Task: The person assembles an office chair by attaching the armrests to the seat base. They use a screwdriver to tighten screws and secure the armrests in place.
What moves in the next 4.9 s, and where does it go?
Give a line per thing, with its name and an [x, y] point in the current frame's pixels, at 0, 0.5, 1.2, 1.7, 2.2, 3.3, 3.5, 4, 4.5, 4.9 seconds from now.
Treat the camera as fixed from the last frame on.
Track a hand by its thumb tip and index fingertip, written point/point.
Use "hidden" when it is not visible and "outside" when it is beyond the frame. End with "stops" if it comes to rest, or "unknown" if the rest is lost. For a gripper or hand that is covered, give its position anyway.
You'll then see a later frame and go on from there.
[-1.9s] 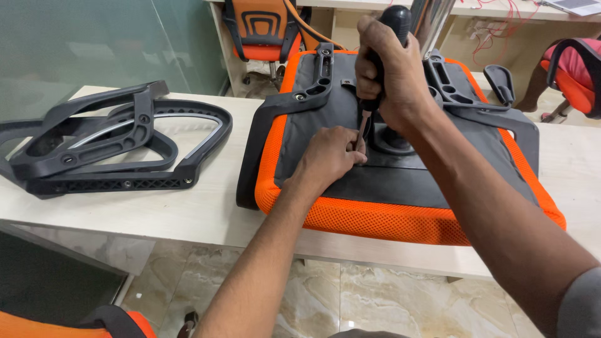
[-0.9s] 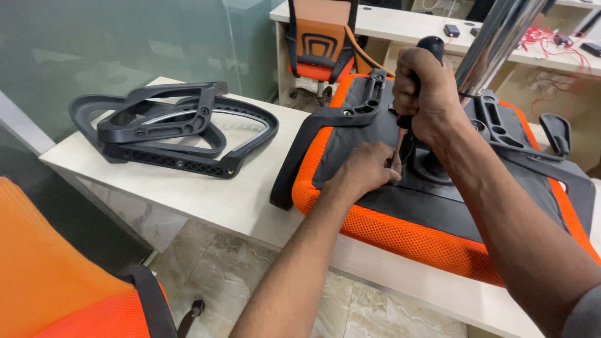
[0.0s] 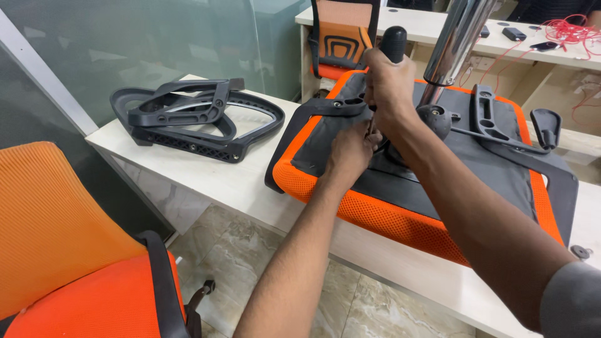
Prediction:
left hand: [377, 133]/[375, 129] [373, 134]/[372, 140] [382, 135]/[378, 143] [384, 136]/[380, 142] [381, 128]/[383, 130] [375, 131]/[377, 133] [377, 131]/[380, 133] [377, 129]/[380, 134] [381, 131]/[379, 141] [378, 134]/[377, 143]
right hand: [368, 55]/[376, 65] [377, 33]/[382, 54] [380, 38]/[386, 52] [396, 41]/[397, 55] [386, 35]/[389, 57] [387, 26]/[395, 52] [389, 24]/[389, 46] [396, 25]/[402, 52] [394, 24]/[392, 49] [401, 26]/[399, 53]

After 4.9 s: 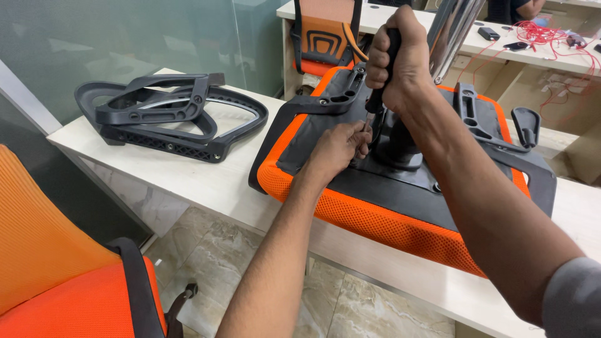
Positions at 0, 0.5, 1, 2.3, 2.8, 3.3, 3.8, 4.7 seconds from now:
black-handled screwdriver: [377, 96] [371, 92] [370, 95] [488, 122] [485, 119] [489, 123] [489, 122] [493, 122]
left hand: [368, 133]/[367, 143] [366, 130]/[367, 138] [368, 133]/[364, 142] [465, 173]/[456, 166] [441, 190]/[445, 173] [442, 192]/[445, 176] [444, 190]/[447, 178] [421, 176]/[446, 169]
right hand: [392, 18]/[390, 46] [384, 17]/[374, 38] [383, 13]/[381, 46] [563, 24]/[510, 69] [554, 29]/[512, 67] [561, 34]/[516, 72] [534, 37]/[499, 75] [573, 31]/[520, 69]

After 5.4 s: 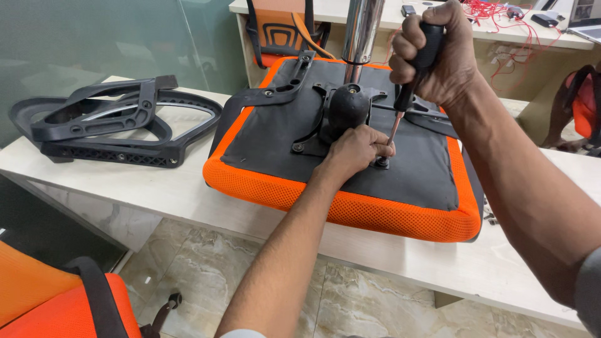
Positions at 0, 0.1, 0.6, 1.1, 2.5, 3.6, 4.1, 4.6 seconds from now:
black-handled screwdriver: [406, 94] [404, 92] [403, 91] [405, 92] [389, 99] [396, 102] [394, 99] [394, 94]
left hand: [394, 153]/[391, 149] [394, 151]/[390, 150] [389, 150]/[390, 148] [389, 153]/[389, 153] [384, 143]/[385, 148] [389, 149]/[388, 153] stops
right hand: [431, 11]/[424, 46] [420, 6]/[423, 42] [432, 11]/[409, 39] [435, 14]/[412, 37] [397, 16]/[399, 51] [403, 27]/[405, 57] [404, 33]/[391, 61] [406, 26]/[396, 46]

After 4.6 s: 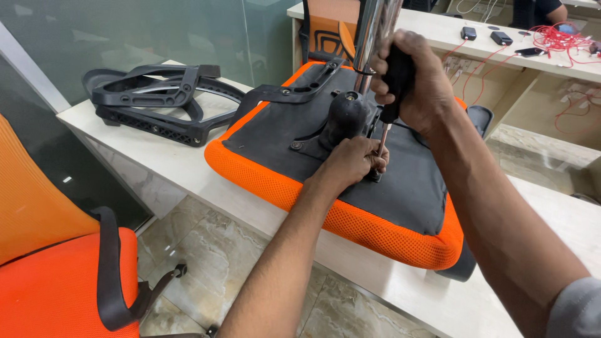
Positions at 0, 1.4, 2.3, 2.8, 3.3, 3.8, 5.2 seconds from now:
left hand: [385, 160]/[382, 166] [383, 167]/[380, 171] [382, 173]/[380, 168] [393, 159]/[387, 160] [390, 158]/[385, 163] [391, 158]/[384, 163] [385, 161]/[384, 167]
right hand: [404, 40]/[393, 59] [392, 31]/[406, 64] [397, 37]/[398, 58] [401, 34]/[383, 42] [398, 30]/[396, 57] [399, 31]/[398, 56] [416, 28]/[404, 50]

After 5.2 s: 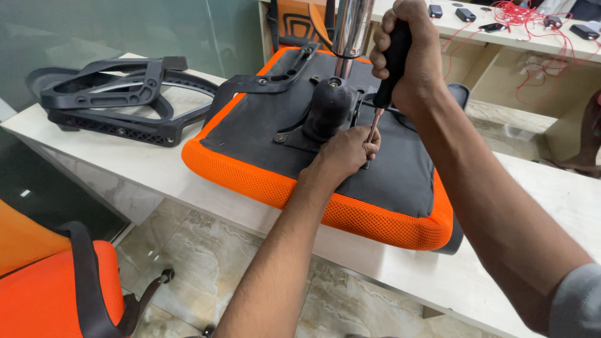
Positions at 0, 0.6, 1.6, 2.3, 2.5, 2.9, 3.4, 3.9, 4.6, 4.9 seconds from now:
black-handled screwdriver: [384, 94] [382, 95] [387, 95] [381, 98] [380, 97] [376, 94] [379, 96] [380, 96] [397, 90] [436, 130]
mounting plate screw: [364, 164] [367, 163] hidden hidden hidden hidden hidden hidden hidden [378, 169]
left hand: [373, 145]/[372, 152] [377, 149]/[370, 151] [371, 156]/[368, 155] [382, 141]/[373, 144] [380, 144]/[372, 147] [379, 143]/[370, 149] [376, 144]/[369, 153] [378, 145]/[370, 151] [385, 148]/[382, 139] [450, 181]/[436, 181]
right hand: [402, 1]/[389, 26] [397, 7]/[392, 36] [408, 6]/[397, 38] [387, 22]/[377, 40] [386, 9]/[388, 38] [389, 1]/[388, 29] [383, 6]/[401, 44] outside/[386, 34] [381, 70]/[381, 92] [403, 130]/[422, 131]

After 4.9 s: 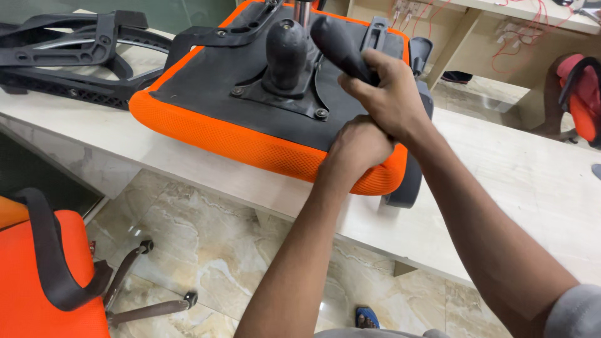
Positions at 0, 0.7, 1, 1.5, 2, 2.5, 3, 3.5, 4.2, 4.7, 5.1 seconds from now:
black-handled screwdriver: [368, 75] [516, 221] [521, 222] [534, 223] [534, 223] [559, 234] [582, 247] outside outside stops
bunch of screws and washers: hidden [460, 193] [460, 193] [460, 195] [479, 192] [518, 197] [527, 198] [535, 199] [536, 205] [532, 207] [547, 198]
left hand: [394, 136]/[384, 138] [470, 216]/[448, 182] [453, 224]/[441, 192] [434, 217]/[439, 185] [438, 212]/[439, 190] [453, 212]/[449, 193] [457, 197]/[454, 183] [481, 211]/[473, 191] [532, 220]/[511, 186] [513, 228]/[509, 201] [511, 222]/[509, 208]
right hand: [343, 80]/[363, 82] [510, 226]/[513, 216] [512, 228]/[518, 211] [436, 208]/[448, 182] [464, 192]/[463, 188] [505, 202]/[502, 198] [502, 200]/[503, 192] [566, 226]/[588, 209] [557, 221]/[568, 201] [505, 210]/[507, 189] [529, 198]/[527, 191]

